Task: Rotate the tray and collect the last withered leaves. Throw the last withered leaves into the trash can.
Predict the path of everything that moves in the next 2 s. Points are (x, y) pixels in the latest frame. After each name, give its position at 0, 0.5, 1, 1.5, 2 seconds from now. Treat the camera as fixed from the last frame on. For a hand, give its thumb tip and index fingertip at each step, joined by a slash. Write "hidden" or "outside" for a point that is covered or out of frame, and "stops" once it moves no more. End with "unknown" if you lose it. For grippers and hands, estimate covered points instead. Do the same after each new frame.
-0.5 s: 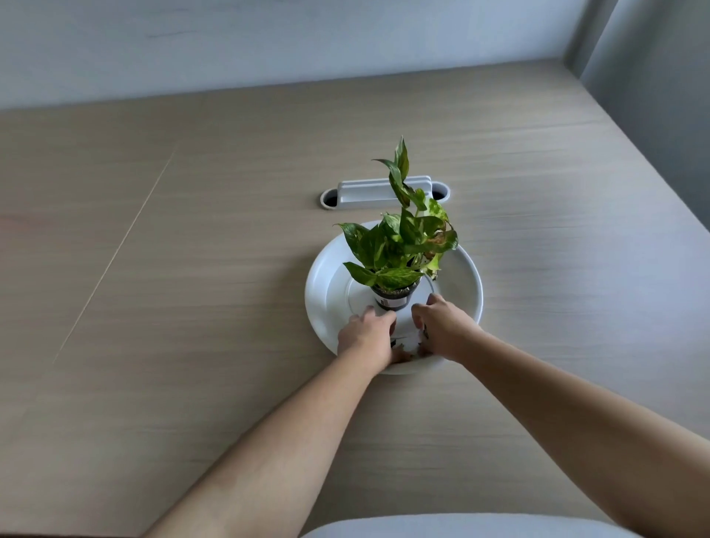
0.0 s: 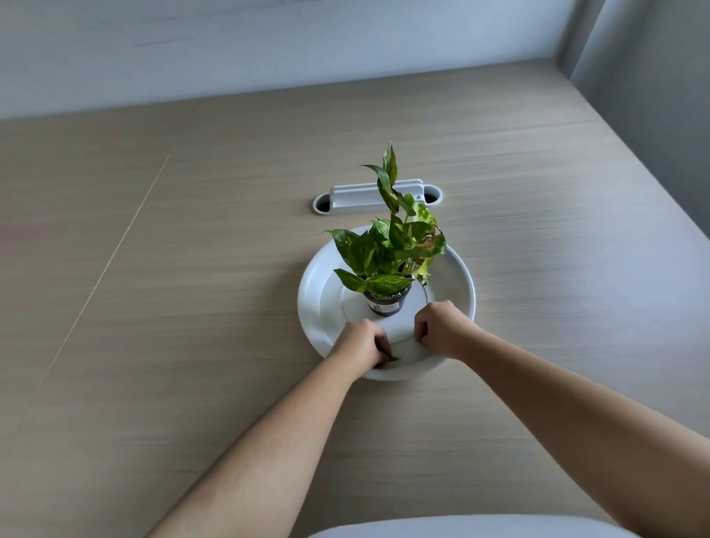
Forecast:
withered leaves, green and brown: (387, 354) (348, 333) (627, 430) outside outside
left hand: (380, 355)/(389, 353) (343, 341)/(343, 336) (612, 430)/(626, 434) outside outside
right hand: (431, 332)/(419, 341) (431, 326)/(421, 329) outside outside outside

